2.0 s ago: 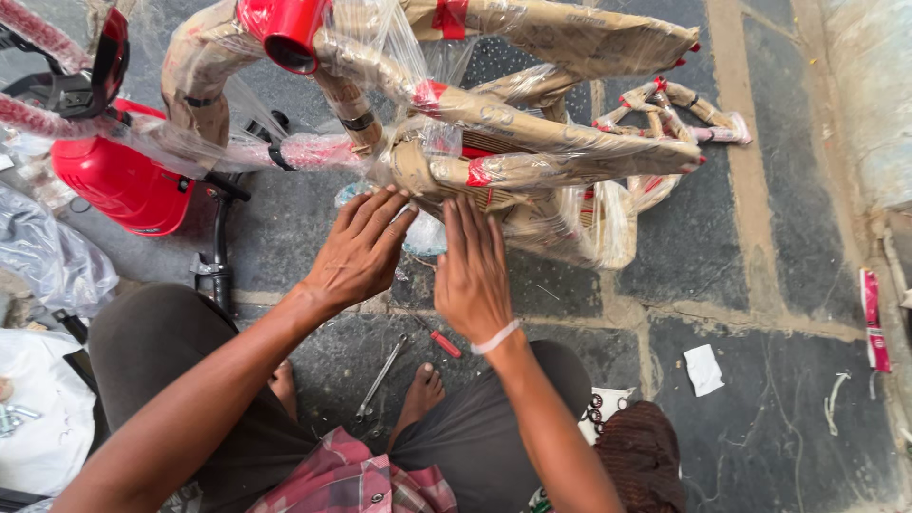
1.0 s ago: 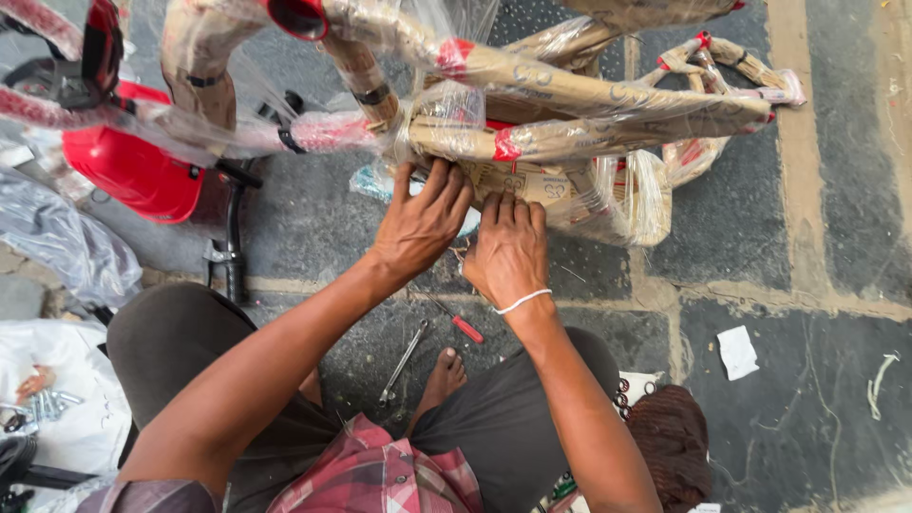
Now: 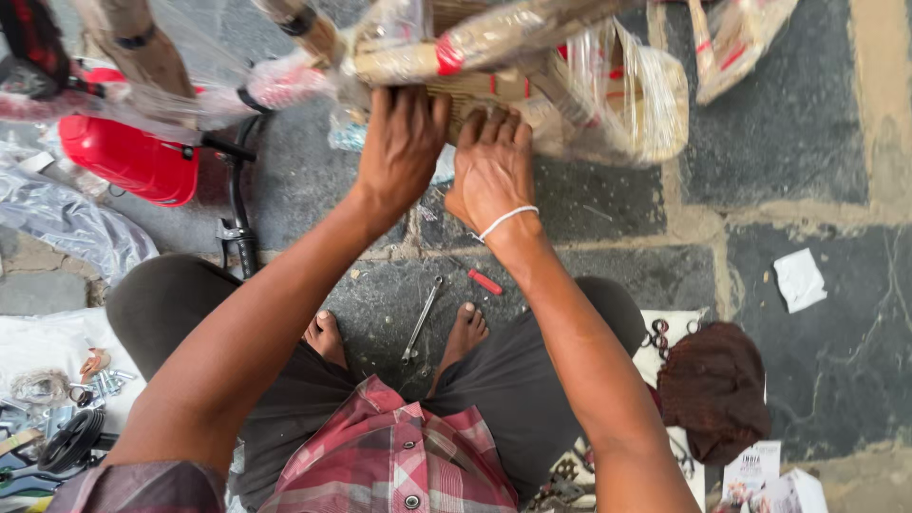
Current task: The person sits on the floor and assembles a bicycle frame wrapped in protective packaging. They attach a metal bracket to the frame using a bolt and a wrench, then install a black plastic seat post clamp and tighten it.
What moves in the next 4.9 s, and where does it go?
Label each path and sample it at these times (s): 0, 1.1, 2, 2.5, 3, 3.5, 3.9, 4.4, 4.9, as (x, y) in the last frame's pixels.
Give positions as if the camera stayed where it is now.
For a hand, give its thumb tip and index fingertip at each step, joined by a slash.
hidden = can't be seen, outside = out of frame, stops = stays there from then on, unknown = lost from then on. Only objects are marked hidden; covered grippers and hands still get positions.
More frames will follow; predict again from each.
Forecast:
bicycle frame wrapped in cardboard: (413, 36) (406, 63) outside outside outside outside outside outside outside
torn piece of clear plastic wrap: hidden hidden hidden hidden hidden outside outside (380, 252) (351, 236)
left hand: (423, 131)/(425, 99) (404, 130)/(406, 106) outside/(236, 29) (325, 17)/(233, 12) (358, 21)/(352, 23) outside outside/(369, 1) (371, 320)/(378, 306) (358, 272)/(358, 259)
right hand: (463, 164)/(482, 103) (466, 174)/(482, 115) (446, 171)/(455, 130) (440, 178)/(450, 125) outside outside outside outside outside

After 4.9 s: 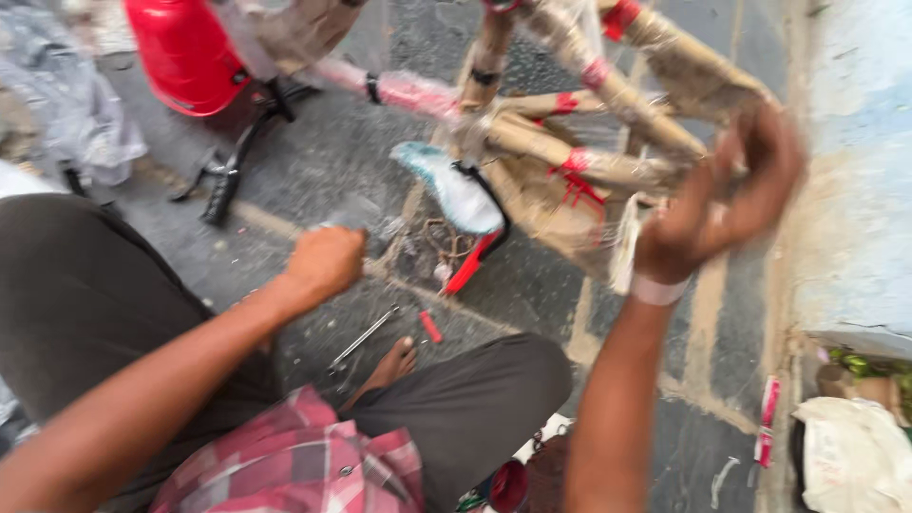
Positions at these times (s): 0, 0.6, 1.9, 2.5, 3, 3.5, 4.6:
bicycle frame wrapped in cardboard: (591, 74) (591, 74) (571, 74) (574, 77) (572, 67) (314, 0) (314, 0)
torn piece of clear plastic wrap: (356, 221) (264, 169) (264, 169) (264, 169) (264, 169) hidden hidden
left hand: (349, 253)/(353, 243) (474, 121)/(506, 79) (533, 126)/(537, 124) (561, 120)/(547, 127) (471, 122)/(473, 108) (370, 178)/(372, 147) outside
right hand: (728, 147)/(758, 117) (478, 265)/(483, 259) (546, 170)/(561, 125) (549, 175)/(567, 123) (552, 173)/(565, 121) (506, 232)/(505, 195) (458, 286)/(470, 264)

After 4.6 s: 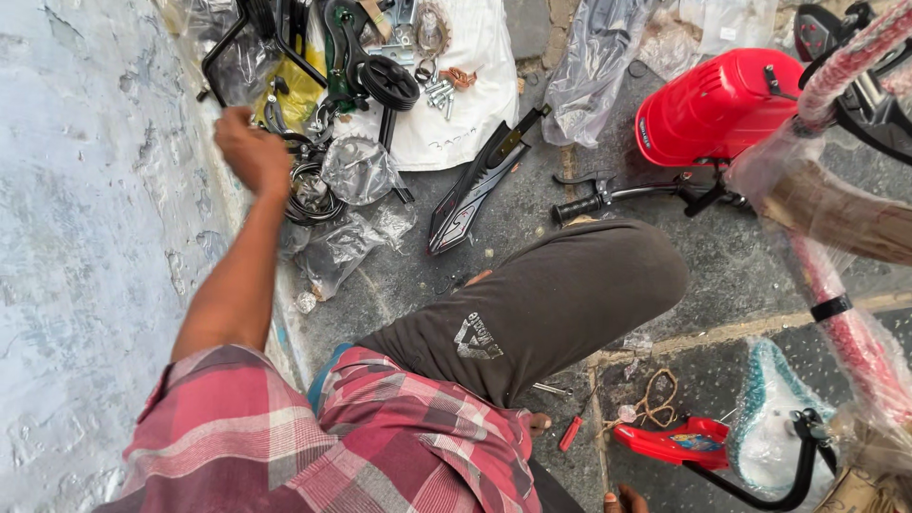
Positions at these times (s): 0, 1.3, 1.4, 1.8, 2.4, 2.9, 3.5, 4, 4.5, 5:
black caliper brake: (285, 131) (285, 131) (285, 131) (275, 111) (245, 52) (665, 390) outside outside outside outside
left hand: (253, 132)/(248, 117) (299, 95)/(297, 92) (300, 94)/(301, 89) (276, 118)/(257, 116) (254, 70)/(238, 67) (582, 315)/(577, 305) outside outside (651, 500)/(641, 488) (628, 508)/(651, 485)
right hand: (605, 452)/(629, 448) (612, 463)/(636, 456) (610, 462)/(636, 456) (610, 460)/(635, 457) (604, 481)/(622, 474) outside outside outside (628, 512)/(595, 495) outside/(619, 503)

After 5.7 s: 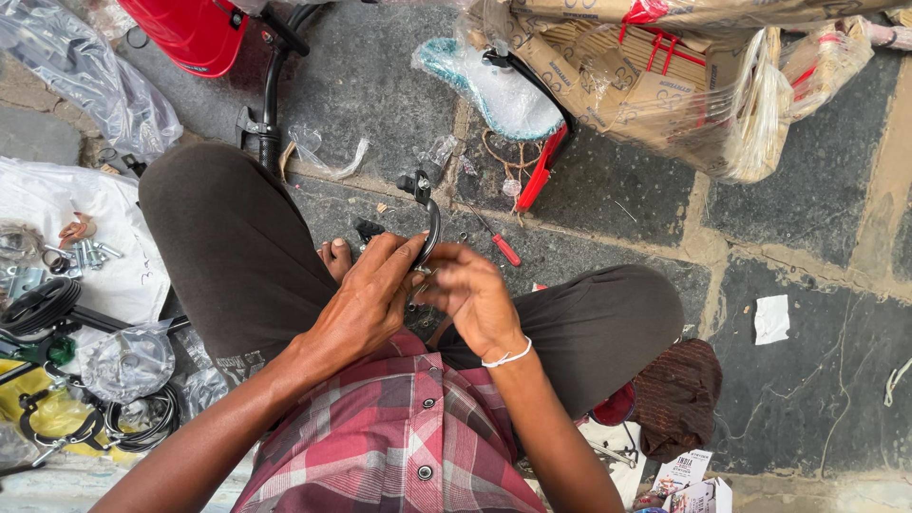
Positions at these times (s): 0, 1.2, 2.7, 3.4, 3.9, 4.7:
black caliper brake: (422, 235) (424, 234) (418, 234) (398, 232) (475, 140) (433, 159)
left hand: (415, 277)/(425, 235) (403, 289)/(426, 241) (394, 292)/(417, 244) (374, 223)/(410, 192) (429, 102)/(463, 79) (405, 160)/(413, 144)
right hand: (447, 274)/(432, 258) (434, 261)/(418, 263) (432, 266)/(417, 266) (506, 241)/(462, 242) (579, 135)/(543, 132) (558, 51)/(560, 69)

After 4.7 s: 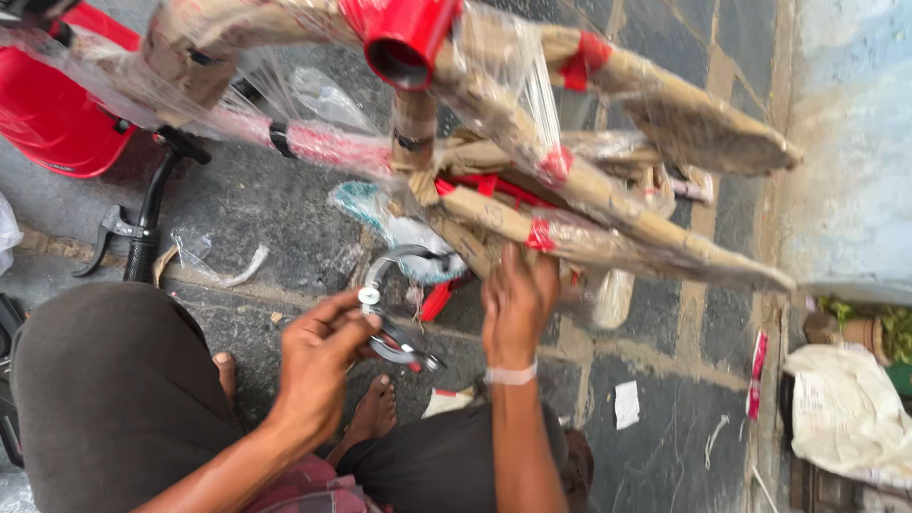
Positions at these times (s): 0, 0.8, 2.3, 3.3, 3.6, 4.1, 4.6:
bicycle frame wrapped in cardboard: (553, 164) (553, 164) (553, 164) (556, 143) (566, 157) (581, 177) (580, 184)
black caliper brake: (388, 302) (307, 305) (301, 336) stops
left hand: (370, 319)/(374, 295) (306, 324)/(291, 312) (462, 295)/(467, 280) (510, 148)/(492, 147) (529, 195)/(560, 184) (544, 249)/(547, 224) (523, 274)/(527, 259)
right hand: (517, 244)/(516, 254) (524, 339)/(502, 351) (325, 331)/(330, 331) (519, 196)/(515, 175) (517, 185)/(518, 165) (525, 225)/(530, 216) (518, 248)/(514, 243)

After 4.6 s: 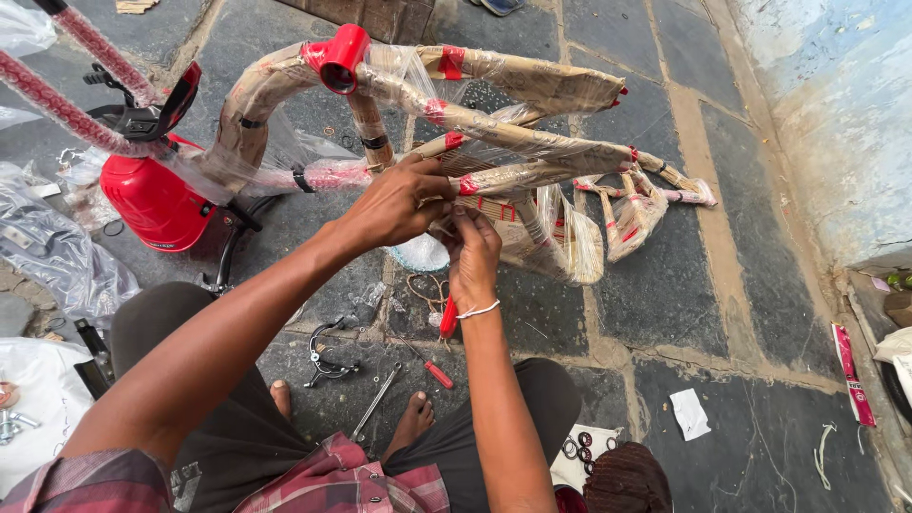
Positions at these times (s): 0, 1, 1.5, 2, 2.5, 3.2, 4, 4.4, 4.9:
black caliper brake: (325, 356) (325, 356) (325, 356) (325, 356) (325, 356) (325, 356) (341, 356) (395, 297) (462, 238)
left hand: (446, 209)/(448, 199) (443, 190)/(446, 189) (450, 205)/(447, 199) (458, 199)/(455, 196) (431, 180)/(433, 189) (403, 232)/(401, 226) (328, 370)/(332, 371) (386, 320)/(387, 301) (439, 237)/(445, 233)
right hand: (459, 212)/(456, 209) (456, 218)/(458, 204) (466, 213)/(475, 200) (463, 216)/(473, 209) (465, 244)/(472, 235) (462, 270)/(460, 269) (367, 369)/(369, 365) (448, 318)/(440, 299) (477, 263)/(504, 244)

